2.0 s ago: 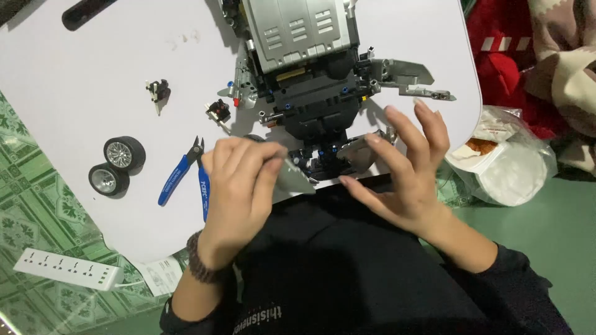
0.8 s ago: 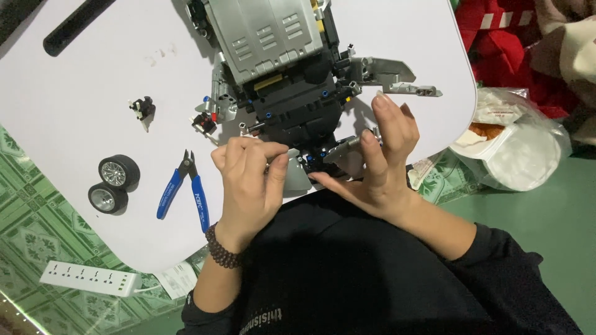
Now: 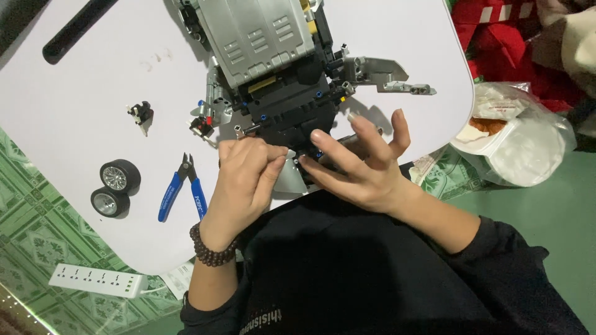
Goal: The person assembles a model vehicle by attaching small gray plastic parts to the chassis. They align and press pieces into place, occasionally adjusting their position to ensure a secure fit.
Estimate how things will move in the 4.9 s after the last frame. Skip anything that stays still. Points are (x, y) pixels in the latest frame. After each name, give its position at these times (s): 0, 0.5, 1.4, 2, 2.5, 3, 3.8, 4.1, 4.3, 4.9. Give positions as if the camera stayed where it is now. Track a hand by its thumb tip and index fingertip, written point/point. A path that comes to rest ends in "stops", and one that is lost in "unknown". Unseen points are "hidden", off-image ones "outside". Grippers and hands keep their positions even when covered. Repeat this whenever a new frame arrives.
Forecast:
gray plastic body panel: (290, 176) (289, 176) (250, 200) (245, 207) (249, 209) (259, 223) (263, 238) (263, 237) (264, 234) (274, 236)
left hand: (281, 159)/(286, 161) (281, 158)/(277, 169) (224, 170)/(239, 172) (224, 174)/(244, 175) (231, 172)/(248, 176) (243, 186)/(261, 185) (252, 197)/(281, 198) (256, 195)/(281, 198) (253, 194)/(279, 195) (251, 211)/(271, 200)
right hand: (303, 159)/(304, 159) (302, 162)/(303, 158) (295, 158)/(306, 170) (290, 163)/(301, 167) (280, 201)/(287, 185) (276, 218)/(276, 212) (286, 246)/(285, 237) (284, 243)/(284, 232) (284, 235)/(281, 226) (291, 230)/(294, 223)

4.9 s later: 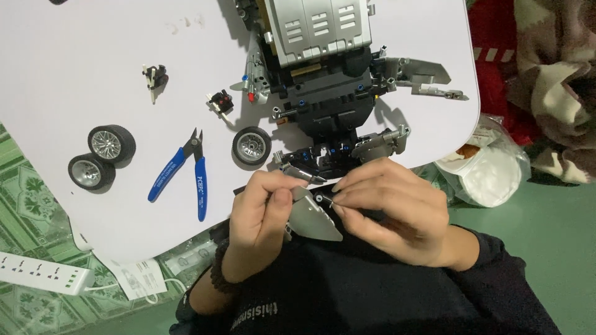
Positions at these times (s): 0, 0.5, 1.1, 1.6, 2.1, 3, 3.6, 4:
gray plastic body panel: (310, 217) (313, 224) (314, 224) (309, 221) (292, 174) (314, 161) stops
left hand: (284, 191)/(300, 184) (286, 201)/(300, 190) (293, 201)/(306, 193) (289, 185)/(310, 186) (274, 149)/(278, 140) (299, 138)/(300, 144) (300, 139)/(301, 142) (300, 137)/(298, 139)
right hand: (338, 209)/(340, 203) (340, 214)/(332, 205) (341, 222)/(343, 215) (341, 217)/(338, 208) (341, 167)/(352, 158) (342, 159)/(358, 139) stops

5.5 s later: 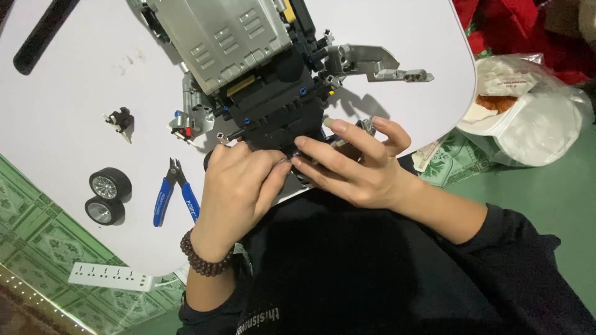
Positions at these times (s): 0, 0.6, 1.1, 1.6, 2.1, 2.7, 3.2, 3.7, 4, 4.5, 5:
left hand: (287, 164)/(281, 165) (279, 162)/(279, 166) (279, 160)/(278, 168) (281, 162)/(279, 166) (281, 159)/(272, 169) (286, 162)/(279, 167) (288, 161)/(282, 162) (288, 158)/(277, 168) (288, 157)/(273, 171) (292, 158)/(270, 172) (295, 162)/(269, 173)
right hand: (299, 160)/(296, 158) (298, 160)/(299, 158) (297, 159)/(297, 159) (297, 155)/(298, 149) (295, 158)/(296, 148) (300, 151)/(300, 145) (301, 156)/(304, 145) (310, 161)/(306, 147) (314, 156)/(304, 145) (307, 156)/(304, 144) (314, 153)/(304, 144)

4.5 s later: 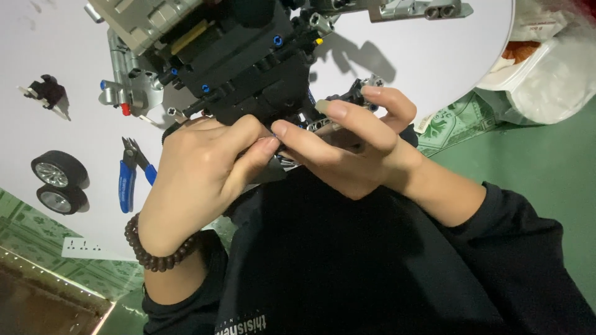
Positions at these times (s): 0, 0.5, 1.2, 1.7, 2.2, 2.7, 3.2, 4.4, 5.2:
gray plastic body panel: (270, 171) (271, 171) (265, 168) (261, 165) (259, 176) (259, 171) (254, 157) (251, 165) (252, 164)
gray plastic body panel: (344, 126) (344, 126) (344, 126) (347, 117) (323, 141) (314, 139) (312, 135) (322, 135) (327, 129)
left hand: (271, 139)/(245, 157) (274, 145)/(243, 159) (260, 145)/(240, 142) (262, 142)/(232, 144) (235, 159)/(234, 170) (243, 152)/(245, 139) (296, 153)/(281, 148) (281, 182)/(223, 140) (266, 169)/(227, 127)
right hand: (288, 139)/(284, 123) (298, 133)/(284, 123) (339, 145)/(335, 123) (323, 132)/(327, 108) (314, 130)/(309, 119) (301, 120)/(287, 121) (295, 122)/(282, 113) (321, 137)/(309, 108) (339, 118)/(305, 94)

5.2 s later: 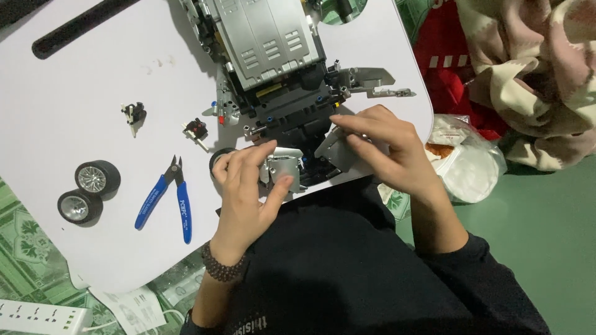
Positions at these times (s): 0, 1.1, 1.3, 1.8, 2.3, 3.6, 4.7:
left hand: (291, 176)/(274, 142) (284, 181)/(268, 150) (283, 181)/(269, 151) (284, 179)/(269, 147) (320, 178)/(313, 161) (314, 177)/(307, 159) (278, 162)/(268, 144)
right hand: (349, 136)/(334, 119) (333, 144)/(333, 121) (332, 142)/(333, 121) (331, 145)/(333, 113) (333, 161)/(345, 109) (323, 154)/(318, 140) (322, 178)/(347, 171)

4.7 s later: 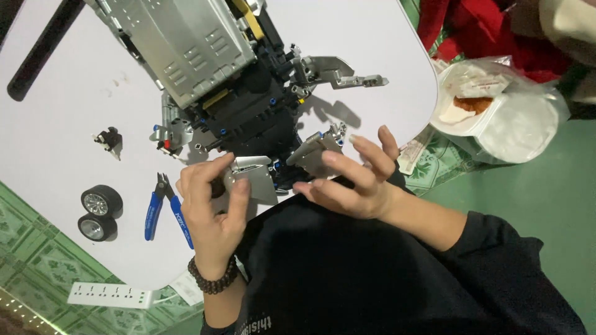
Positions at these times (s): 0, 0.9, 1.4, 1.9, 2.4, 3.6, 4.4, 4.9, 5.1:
gray plastic body panel: (254, 180) (251, 182) (253, 179) (253, 179) (251, 181) (248, 190) (241, 196) (217, 209) (198, 223)
gray plastic body panel: (317, 153) (313, 158) (311, 154) (306, 156) (305, 153) hidden (277, 185) stops
left hand: (241, 179)/(230, 159) (234, 178)/(237, 162) (234, 176)/(237, 161) (233, 178)/(236, 160) (233, 179)/(237, 162) (235, 184)/(241, 162) (230, 191)/(235, 169) (210, 208)/(204, 181) (190, 234)/(190, 207)
right hand: (297, 186)/(318, 180) (288, 170)/(297, 144) (302, 176)/(308, 139) (310, 157)/(308, 135) (310, 161)/(311, 135) (272, 179)/(239, 169) (315, 181)/(280, 154) (295, 185)/(273, 177) (304, 201)/(299, 175)

